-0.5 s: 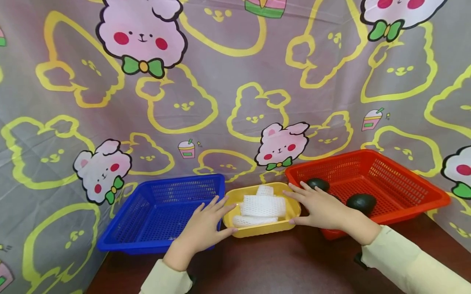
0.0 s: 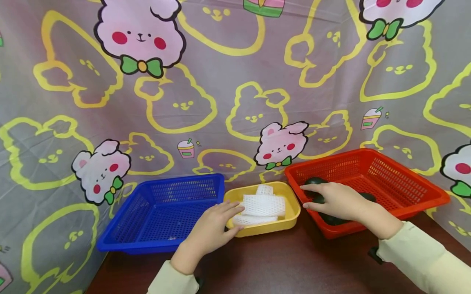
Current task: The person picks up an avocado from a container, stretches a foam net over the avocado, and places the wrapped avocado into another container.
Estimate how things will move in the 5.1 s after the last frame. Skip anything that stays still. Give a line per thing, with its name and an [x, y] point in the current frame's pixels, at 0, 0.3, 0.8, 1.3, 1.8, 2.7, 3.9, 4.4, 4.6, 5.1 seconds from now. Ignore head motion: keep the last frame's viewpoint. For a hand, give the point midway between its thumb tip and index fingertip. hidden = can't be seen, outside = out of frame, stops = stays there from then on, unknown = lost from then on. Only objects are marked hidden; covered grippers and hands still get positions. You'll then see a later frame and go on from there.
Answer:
dark green avocado: [335, 219] [335, 219] [335, 219] [335, 219] [331, 214] [329, 215] [327, 214] [327, 208] [325, 204] [319, 197]
left hand: [243, 219] [249, 220] [254, 226] [252, 231] [251, 234] [247, 233] stops
right hand: [302, 199] [311, 195] [321, 198] [328, 211] [330, 215] [329, 220] [326, 221] [329, 214] [326, 209] [322, 201]

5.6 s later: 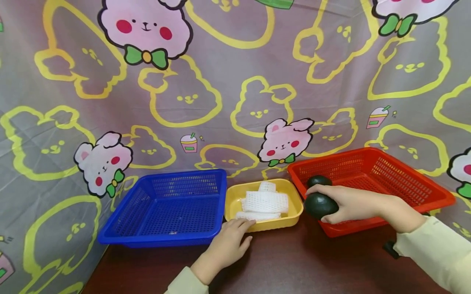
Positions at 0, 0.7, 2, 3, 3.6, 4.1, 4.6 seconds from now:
dark green avocado: [321, 206] [306, 219] [283, 249] [271, 257] stops
left hand: [253, 230] [257, 222] [246, 214] stops
right hand: [314, 210] [298, 222] [279, 253] [267, 260] [268, 257] [271, 256] [277, 244]

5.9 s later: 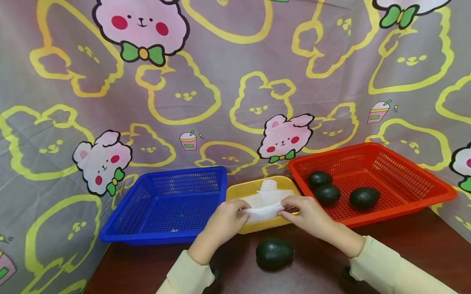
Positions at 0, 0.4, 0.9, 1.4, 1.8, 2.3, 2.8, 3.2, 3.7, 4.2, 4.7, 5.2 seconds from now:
white foam net sleeve: [262, 213] [263, 215] [262, 220] [254, 238] [251, 251] [256, 261] [261, 262] [261, 262] [260, 257] [262, 259] [259, 263] [258, 257]
left hand: [249, 214] [255, 215] [256, 220] [263, 214] [268, 226] [259, 237] [260, 244] [260, 250] [251, 247] [259, 251] [258, 255] [252, 252]
right hand: [279, 214] [278, 214] [276, 220] [273, 227] [269, 239] [269, 247] [271, 249] [270, 253] [277, 255] [275, 256] [271, 262] [276, 261]

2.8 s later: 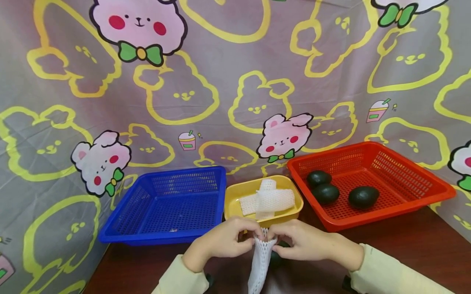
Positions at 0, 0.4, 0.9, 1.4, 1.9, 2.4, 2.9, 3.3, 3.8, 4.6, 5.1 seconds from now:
white foam net sleeve: [260, 262] [260, 261] [259, 257] [261, 259] [258, 263] [257, 257] [255, 255] [257, 260] [251, 250] [247, 240] [235, 241]
left hand: [258, 244] [259, 249] [249, 247] [258, 251] [257, 255] [251, 252] [248, 248] [260, 247] [265, 232] [259, 233] [244, 240]
right hand: [270, 249] [269, 252] [276, 255] [274, 256] [269, 262] [275, 261] [276, 259] [272, 259] [267, 249] [268, 238] [275, 232]

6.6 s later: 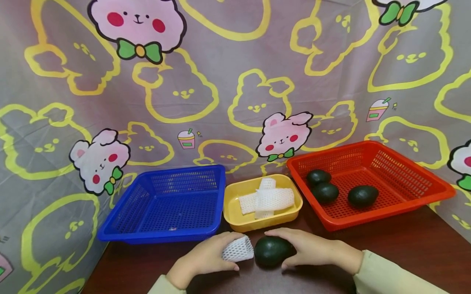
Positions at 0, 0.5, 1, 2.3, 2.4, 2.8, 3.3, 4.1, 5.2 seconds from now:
white foam net sleeve: [237, 250] [238, 251] [241, 252] [251, 249] [251, 250] [254, 251] stops
left hand: [243, 253] [244, 255] [247, 257] [258, 253] [259, 254] [261, 255] [266, 255] [265, 254] [259, 254]

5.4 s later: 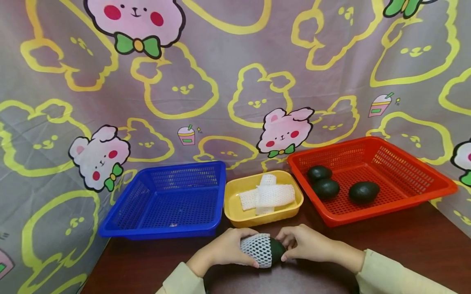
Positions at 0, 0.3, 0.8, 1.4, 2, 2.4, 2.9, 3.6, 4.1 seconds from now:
left hand: [260, 251] [262, 252] [266, 253] [270, 252] [271, 252] [253, 251] [254, 252] [257, 252] [253, 253]

